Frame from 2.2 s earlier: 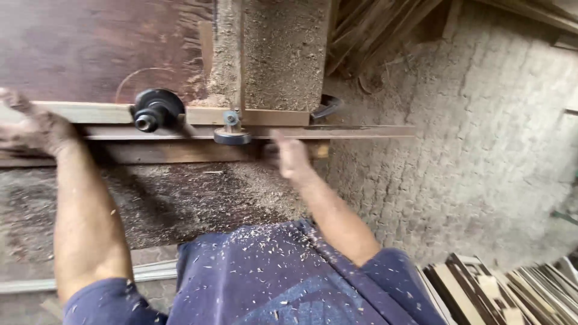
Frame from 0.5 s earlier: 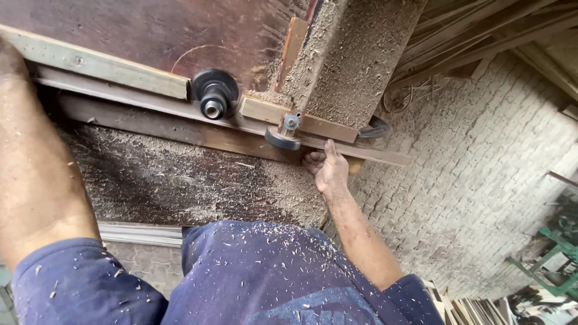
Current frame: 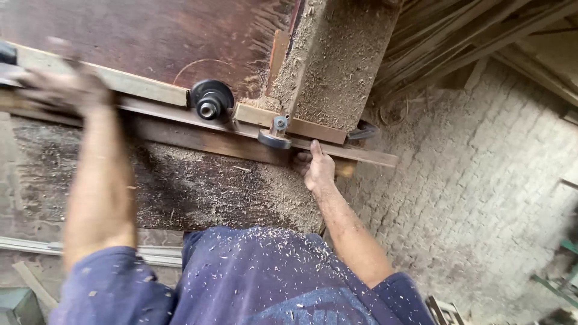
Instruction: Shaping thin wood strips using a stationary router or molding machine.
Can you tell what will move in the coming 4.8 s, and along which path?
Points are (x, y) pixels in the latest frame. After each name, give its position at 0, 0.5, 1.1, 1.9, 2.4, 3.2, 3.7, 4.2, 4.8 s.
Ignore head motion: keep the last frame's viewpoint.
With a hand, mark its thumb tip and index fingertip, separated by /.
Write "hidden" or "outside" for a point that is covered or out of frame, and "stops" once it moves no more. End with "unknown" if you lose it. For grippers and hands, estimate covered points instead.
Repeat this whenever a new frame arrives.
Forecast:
long thin reddish-brown wood strip: (163, 112) (142, 106) (155, 108) (147, 105) (186, 120) (150, 113) (150, 105) (156, 103) (139, 102)
left hand: (55, 44)/(15, 59) (58, 45)/(16, 60) (36, 41)/outside unknown
right hand: (317, 143)/(312, 144) (336, 143)/(330, 145) (329, 140)/(322, 143) (317, 138)/(315, 144) (311, 137)/(310, 144) (337, 147)/(333, 162) (328, 141)/(327, 159) (327, 150)/(326, 152) (320, 147)/(318, 150)

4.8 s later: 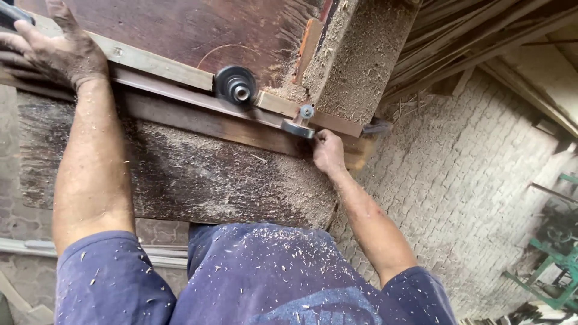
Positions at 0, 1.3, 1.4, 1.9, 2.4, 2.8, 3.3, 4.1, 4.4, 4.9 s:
long thin reddish-brown wood strip: (126, 79) outside outside outside outside outside outside outside outside outside
left hand: (56, 1)/(22, 14) outside outside outside outside outside outside outside outside outside
right hand: (313, 136)/(311, 140) (94, 89)/(116, 107) (87, 89)/(96, 106) (67, 94)/(71, 105) (82, 82)/(86, 94) (97, 91)/(96, 101) (100, 80)/(97, 88) (91, 71)/(97, 81) (112, 68)/(106, 75) (99, 59)/(92, 65)

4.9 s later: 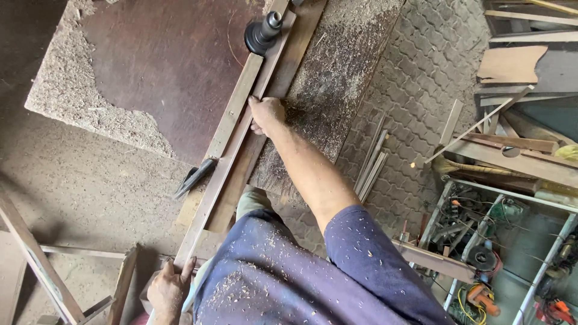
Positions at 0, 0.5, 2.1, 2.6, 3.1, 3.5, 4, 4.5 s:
long thin reddish-brown wood strip: (190, 242) (183, 245) (229, 204) (230, 161) (279, 98) (366, 6) (428, 31) outside
right hand: (253, 102)/(255, 111) (246, 104)/(249, 114) (261, 124)/(278, 117) (285, 152)/(283, 151) (324, 125)/(335, 114) (368, 118)/(369, 120) (407, 92)/(401, 97) outside/(454, 2)

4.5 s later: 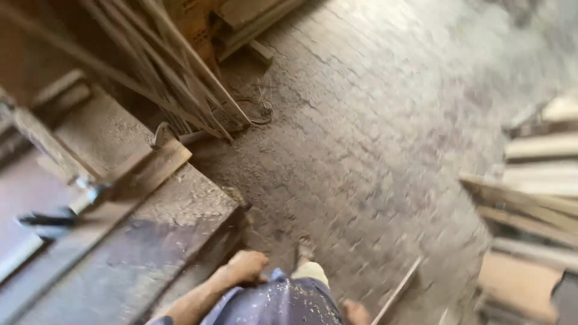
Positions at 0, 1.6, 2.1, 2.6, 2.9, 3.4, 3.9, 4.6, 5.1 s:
long thin reddish-brown wood strip: (393, 298) hidden (266, 314) stops
long thin pale wood strip: hidden (82, 57) (68, 61) (106, 56) (126, 75) (208, 188) (207, 219) (186, 199) (199, 156)
left hand: (263, 279)/(259, 269) (243, 173)/(239, 180) (257, 171)/(268, 183) (255, 182)/(259, 194) (239, 185)/(253, 184) (244, 253)/(235, 245) (200, 258)/(204, 245) (160, 207)/(172, 188) (145, 191)/(154, 189)
right hand: (345, 300)/(345, 310) (127, 85)/(134, 82) (76, 70)/(78, 68) (126, 96)/(126, 98) (140, 111)/(144, 121) (181, 156)/(204, 159) (145, 224)/(117, 225) (212, 163)/(220, 165) (236, 125)/(251, 119)

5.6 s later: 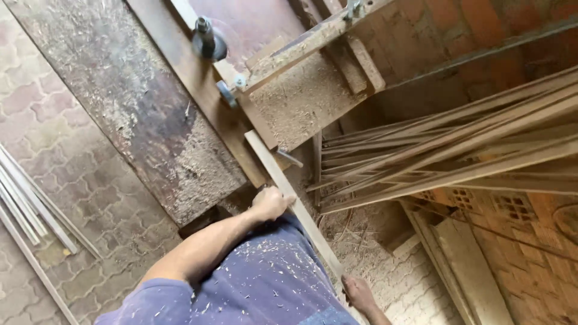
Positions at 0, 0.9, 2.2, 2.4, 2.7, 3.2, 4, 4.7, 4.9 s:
long thin pale wood strip: (330, 257) (326, 220) (338, 223) (338, 221) (333, 222) (324, 221) (320, 216) (313, 208) (313, 210)
left hand: (291, 198)/(288, 206) (259, 137)/(256, 135) (295, 169)/(286, 145) (292, 168)/(279, 142) (287, 170)/(271, 145) (276, 165)/(262, 147) (272, 149)/(263, 123) (273, 145)/(258, 128) (289, 181)/(280, 158)
right hand: (343, 274)/(344, 293) (332, 234)/(334, 250) (342, 243)/(345, 260) (343, 241)/(346, 257) (337, 242)/(342, 258) (331, 240)/(335, 256) (326, 235)/(332, 251) (316, 217)/(317, 235) (315, 214)/(316, 232)

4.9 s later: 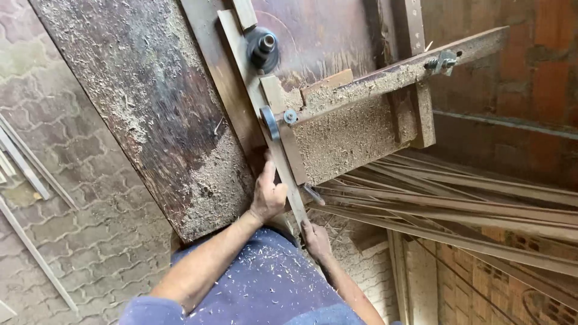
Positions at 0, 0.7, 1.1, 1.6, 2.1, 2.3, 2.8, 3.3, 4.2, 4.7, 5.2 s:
long thin pale wood strip: (303, 220) (293, 212) (287, 178) (307, 136) (292, 122) (289, 118) (285, 88) (278, 79) (286, 101) (269, 90) (276, 79)
left hand: (282, 187)/(278, 157) (206, 102)/(208, 106) outside outside outside outside outside outside outside unknown
right hand: (304, 220)/(301, 237) (298, 215)/(295, 236) (291, 211)/(288, 233) (314, 187)/(299, 184) (304, 172)/(291, 170) (299, 167)/(288, 167) (303, 153)/(292, 154) (296, 146)/(288, 142) (319, 187)/(310, 187) (317, 180)/(305, 180) (317, 179)/(305, 175)

